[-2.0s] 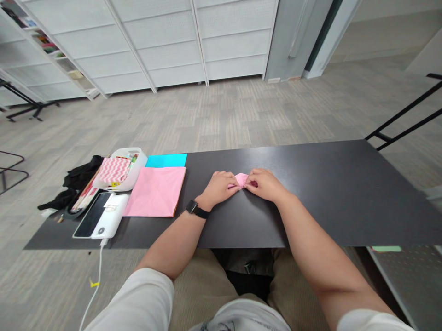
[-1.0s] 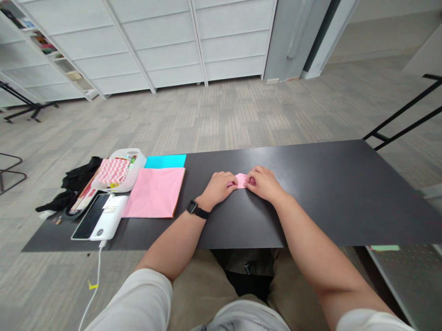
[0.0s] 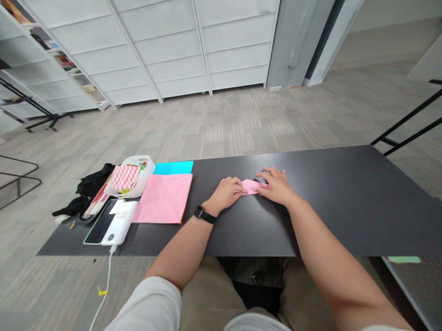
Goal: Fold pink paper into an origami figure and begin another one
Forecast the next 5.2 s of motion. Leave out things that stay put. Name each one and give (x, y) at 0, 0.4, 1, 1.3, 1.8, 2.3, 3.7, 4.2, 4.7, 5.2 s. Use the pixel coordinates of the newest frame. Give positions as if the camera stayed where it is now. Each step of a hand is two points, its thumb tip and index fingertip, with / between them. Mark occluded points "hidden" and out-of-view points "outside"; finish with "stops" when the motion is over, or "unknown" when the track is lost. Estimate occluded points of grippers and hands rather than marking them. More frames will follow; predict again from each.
folded pink origami paper: (251, 187) (249, 188) (252, 186) (252, 186) (246, 192) (252, 210) (254, 208) (254, 209) (253, 209) (256, 209)
left hand: (245, 194)/(247, 194) (241, 194)/(242, 190) (254, 202)/(255, 199) (252, 200)/(255, 197) (252, 216)/(258, 204) (248, 224)/(253, 218) (253, 220)/(256, 213) (253, 217)/(255, 215) (248, 213)/(252, 212) (247, 216)/(254, 215)
right hand: (256, 189)/(255, 178) (255, 191)/(255, 178) (255, 191)/(252, 179) (254, 191)/(252, 186) (258, 199)/(253, 196) (263, 228)/(249, 218) (259, 216)/(256, 216) (260, 214)/(257, 214) (258, 211)/(259, 212) (260, 209)/(257, 204)

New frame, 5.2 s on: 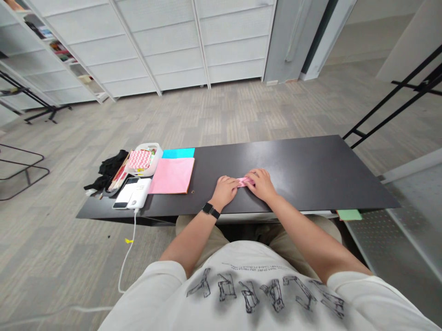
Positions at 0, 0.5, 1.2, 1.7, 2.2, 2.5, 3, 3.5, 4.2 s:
left hand: (236, 187)/(241, 187) (235, 186)/(241, 187) (234, 186)/(242, 187) (223, 184)/(228, 178) (240, 187)/(243, 186) stops

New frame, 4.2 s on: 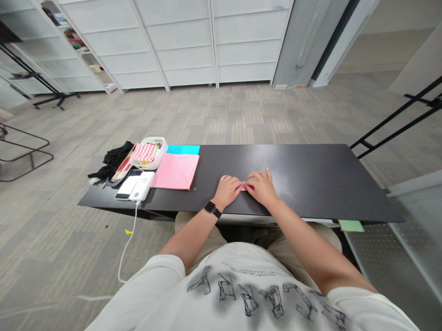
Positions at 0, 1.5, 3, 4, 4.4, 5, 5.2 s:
folded pink origami paper: (244, 186) (239, 157) (245, 174) (243, 185) stops
left hand: (243, 187)/(244, 187) (243, 164)/(243, 161) (240, 172)/(245, 171) (242, 186)/(242, 178) (241, 186)/(244, 173) (242, 187)/(244, 176) (241, 201)/(244, 187)
right hand: (247, 185)/(245, 187) (245, 164)/(242, 163) (252, 171)/(246, 171) (245, 186)/(243, 182) (245, 186)/(244, 182) (247, 188)/(244, 184) (251, 186)/(244, 183)

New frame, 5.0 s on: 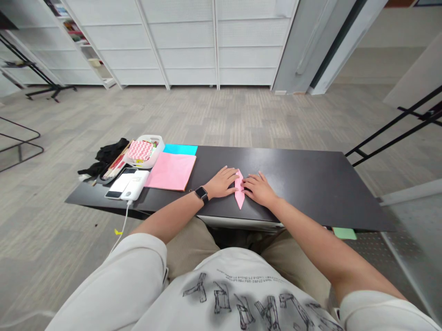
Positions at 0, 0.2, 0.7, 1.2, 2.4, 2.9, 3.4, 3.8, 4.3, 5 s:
folded pink origami paper: (239, 188) (239, 188) (239, 189) (239, 188) (240, 192) (240, 193) (240, 192) (240, 193) (240, 186) (247, 180)
left hand: (238, 191)/(240, 179) (237, 205)/(240, 190) (234, 201)/(241, 189) (235, 192)/(239, 190) (237, 190)/(236, 184) (237, 190)/(239, 186) (238, 190)/(237, 186) (238, 192)/(238, 187) (234, 185)/(237, 182) (244, 181)/(243, 176)
right hand: (244, 191)/(240, 187) (247, 189)/(240, 187) (247, 194)/(241, 186) (245, 193)/(241, 188) (244, 188)/(246, 191) (244, 189)/(243, 185) (244, 189)/(243, 186) (243, 192)/(243, 191) (244, 186)/(243, 187) (251, 183)/(250, 177)

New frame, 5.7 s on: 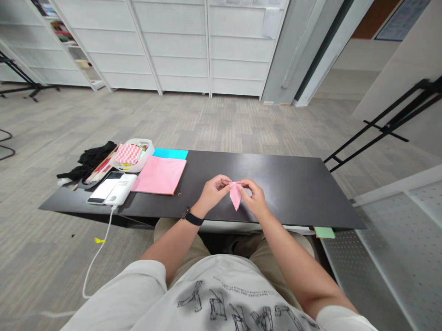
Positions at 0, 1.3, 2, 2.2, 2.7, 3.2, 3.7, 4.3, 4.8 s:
folded pink origami paper: (235, 192) (231, 179) (231, 186) (231, 185) (236, 179) (229, 184) (230, 185) (229, 185) (227, 192)
left hand: (233, 186)/(231, 183) (230, 177)/(230, 177) (228, 186)/(228, 185) (227, 185)/(229, 185) (212, 177)/(214, 167) (229, 189)/(227, 191) (227, 192)/(226, 181) (222, 187)/(223, 187) (221, 187)/(222, 188)
right hand: (240, 188)/(237, 184) (235, 177)/(233, 178) (237, 183)/(236, 185) (238, 187)/(237, 185) (244, 183)/(245, 184) (231, 190)/(232, 190) stops

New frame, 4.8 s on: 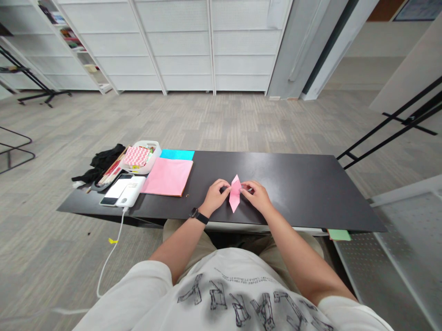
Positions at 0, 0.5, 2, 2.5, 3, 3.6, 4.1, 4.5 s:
left hand: (229, 188)/(230, 189) (231, 191)/(231, 190) (230, 189)/(231, 189) (231, 190)/(231, 190) (230, 190)/(230, 189) (234, 195)/(235, 187) (230, 188)/(232, 184) (234, 190)/(234, 187)
right hand: (242, 190)/(240, 187) (240, 190)/(239, 191) (240, 181)/(234, 176) (239, 181)/(232, 178) (239, 183)/(234, 175) (238, 192)/(234, 181) (244, 183)/(241, 178) (245, 181)/(241, 174)

